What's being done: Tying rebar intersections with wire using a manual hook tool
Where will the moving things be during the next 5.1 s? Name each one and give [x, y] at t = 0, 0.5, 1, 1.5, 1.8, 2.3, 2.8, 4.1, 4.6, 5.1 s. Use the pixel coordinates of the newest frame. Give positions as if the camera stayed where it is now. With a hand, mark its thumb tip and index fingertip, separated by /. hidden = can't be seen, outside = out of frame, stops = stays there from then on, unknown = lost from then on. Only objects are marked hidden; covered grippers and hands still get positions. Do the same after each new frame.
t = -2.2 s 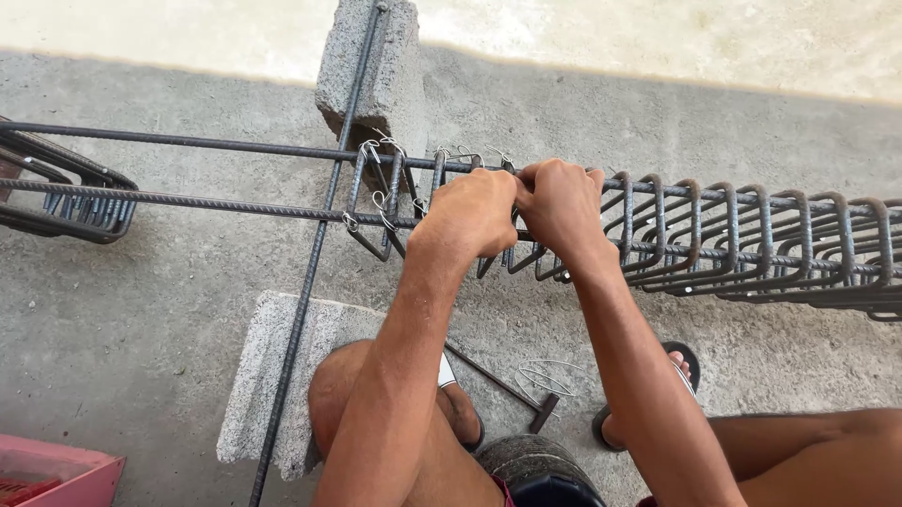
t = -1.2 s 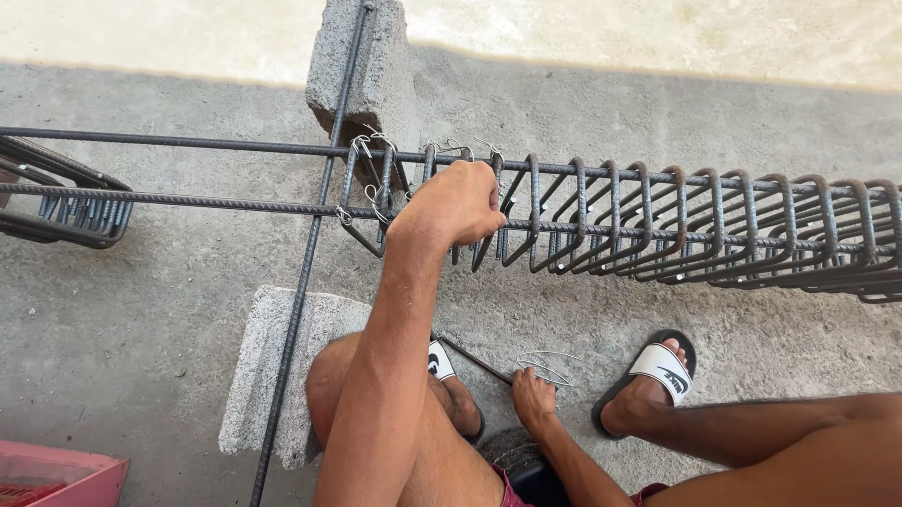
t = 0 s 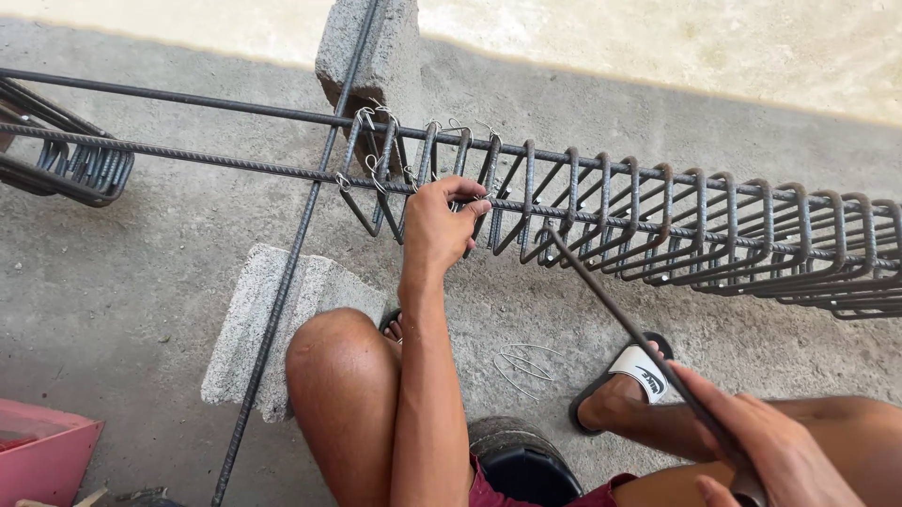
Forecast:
T-handled metal hook tool: [648, 348] [592, 247] [580, 262] [571, 295] [563, 312] [608, 260] [611, 183] [585, 158] [600, 197] [599, 236]
left hand: [487, 209]/[483, 190] [481, 210]/[484, 196] [481, 205]/[485, 194] [478, 202]/[480, 201] [474, 199]/[475, 202] [479, 200]/[476, 200] [517, 220]/[489, 195] [512, 216]/[484, 193] [506, 224]/[486, 195] [484, 208]/[486, 193]
right hand: [694, 476]/[676, 369] [659, 376]/[639, 256] [651, 406]/[632, 269] [629, 451]/[599, 327] [604, 465]/[600, 338] [644, 220]/[580, 236] [758, 76]/[689, 168] [649, 174]/[694, 103] [682, 197]/[716, 162] [686, 295]/[677, 257]

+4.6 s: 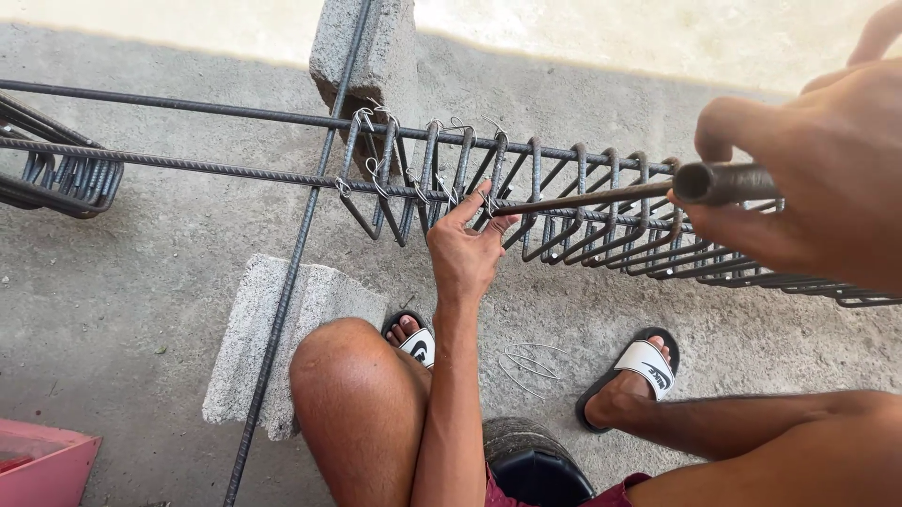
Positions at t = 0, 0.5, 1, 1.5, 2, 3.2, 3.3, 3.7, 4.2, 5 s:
T-handled metal hook tool: [613, 196] [609, 235] [584, 292] [584, 294] [564, 307] [551, 316] [543, 315] [519, 305] [587, 292] [539, 300]
left hand: [510, 221]/[489, 191] [488, 205]/[489, 189] [484, 200]/[477, 203] [482, 192]/[476, 201] [480, 202]/[475, 200] stops
right hand: [693, 193]/[728, 157] [698, 294]/[688, 255] [628, 387]/[667, 370] [607, 387]/[634, 348] [592, 410]/[615, 367] [592, 408]/[588, 373] [576, 410]/[579, 376] [540, 394]/[547, 365] [635, 375]/[628, 375] [578, 377]/[577, 358]

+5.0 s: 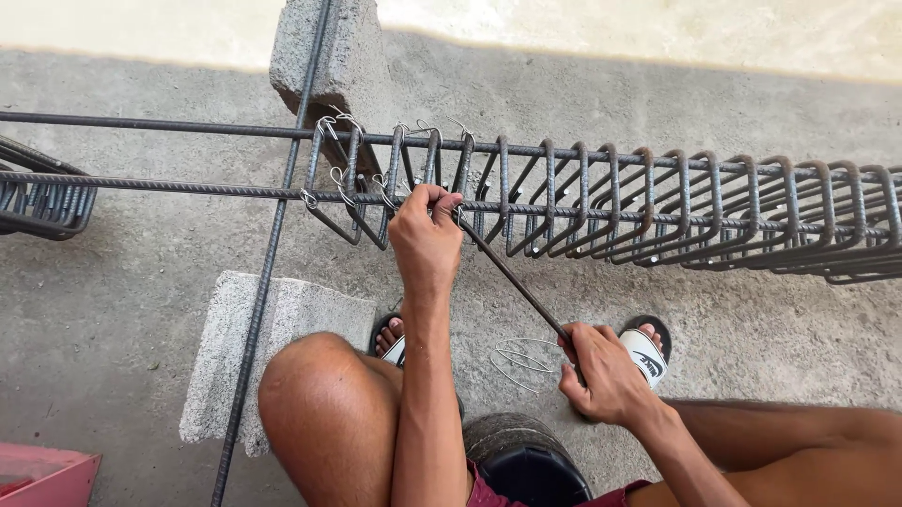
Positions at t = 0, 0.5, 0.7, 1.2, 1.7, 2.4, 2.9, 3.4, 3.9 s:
T-handled metal hook tool: [524, 292] [521, 285] [548, 273] [585, 180] [578, 148] [593, 210] [572, 251] [543, 251] [557, 255]
left hand: [453, 201]/[447, 202] [452, 195]/[447, 197] [453, 180]/[446, 191] [455, 184]/[447, 183] [453, 181]/[443, 185] [445, 179]/[460, 210] stops
right hand: [566, 368]/[565, 348] [561, 361]/[567, 353] [596, 358]/[595, 329] [656, 172]/[647, 126] [631, 101]/[638, 79] [719, 231]/[665, 192] [641, 307]/[644, 258] [584, 292]/[598, 265] [638, 324]/[621, 288]

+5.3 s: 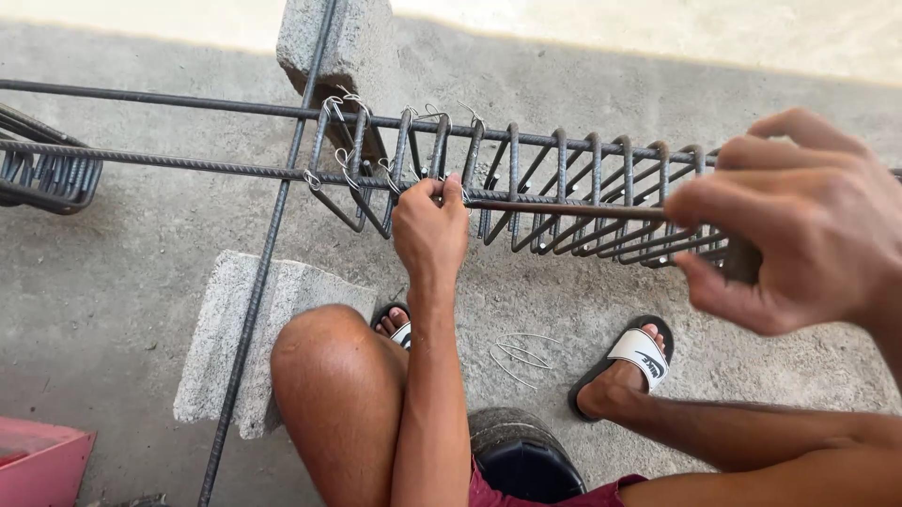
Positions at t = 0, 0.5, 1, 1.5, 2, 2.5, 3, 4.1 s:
T-handled metal hook tool: [599, 211] [610, 206] [634, 213] [560, 273] [603, 243] [599, 266] [551, 290] [507, 335]
left hand: [455, 182]/[452, 200] [477, 197]/[459, 209] [476, 220]/[466, 212] [459, 165]/[432, 185] [474, 203]/[459, 191] [476, 234]/[460, 218] [455, 215]/[465, 215] [481, 197]/[467, 194]
right hand: [684, 247]/[686, 226] [732, 225]/[676, 204] [769, 241]/[708, 204] [596, 305]/[626, 317] [662, 261]/[679, 262] [641, 299]/[679, 297] [596, 332]/[615, 332] [518, 389]/[516, 411]

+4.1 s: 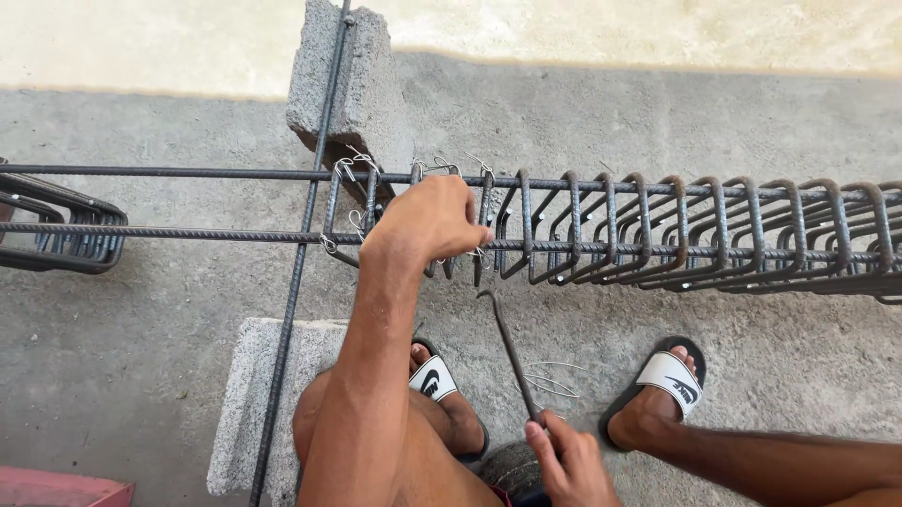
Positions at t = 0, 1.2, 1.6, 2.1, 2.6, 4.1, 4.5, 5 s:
T-handled metal hook tool: [517, 370] [488, 340] [479, 336] [486, 339] [498, 338] [600, 415] [538, 241] [504, 229]
left hand: [480, 238]/[466, 233] [479, 213]/[462, 208] [477, 211]/[467, 209] [487, 201]/[465, 203] [438, 177]/[420, 196] [449, 224]/[422, 236] [456, 205]/[442, 204] [470, 209]/[461, 233]
right hand: [532, 429]/[532, 451] [489, 367]/[491, 393] [481, 368]/[479, 393] [486, 374]/[495, 390] [494, 362]/[505, 391] [607, 488]/[596, 420] [535, 331]/[547, 254] [521, 278]/[510, 230]

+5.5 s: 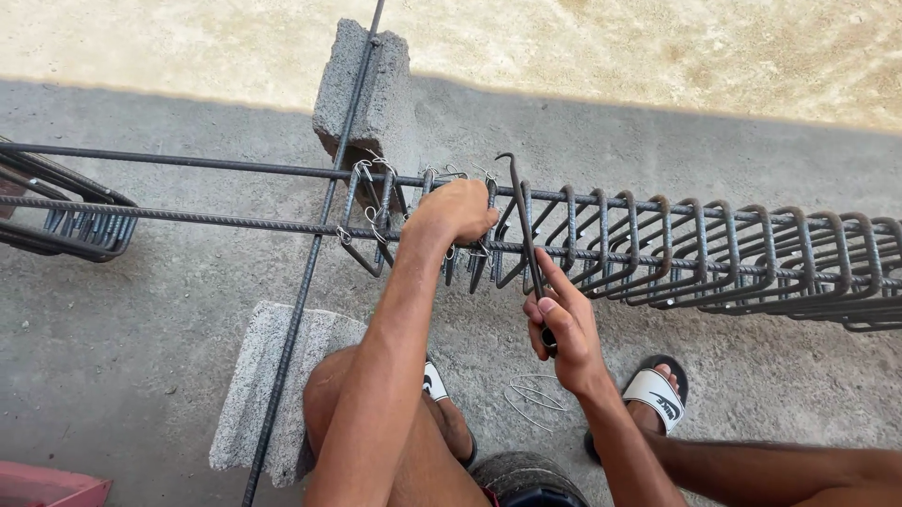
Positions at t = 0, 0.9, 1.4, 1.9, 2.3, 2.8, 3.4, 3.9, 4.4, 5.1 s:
T-handled metal hook tool: [528, 242] [524, 232] [568, 257] [548, 387] [498, 375] [507, 369] [510, 381] stops
left hand: [490, 218]/[473, 222] [489, 222]/[473, 239] [449, 190]/[430, 206] [453, 170]/[439, 190] [456, 164]/[442, 181] [462, 181]/[454, 203] [475, 192]/[461, 211] [472, 196]/[459, 210] [498, 203]/[483, 209] [652, 272]/[667, 287]
right hand: [547, 305]/[535, 252] [538, 294]/[525, 245] [604, 333]/[578, 268] [578, 425]/[591, 456] [513, 399]/[515, 406] [518, 377]/[513, 377] [528, 376]/[518, 368] [524, 378]/[522, 377] [560, 366]/[556, 353] [678, 273]/[685, 275]

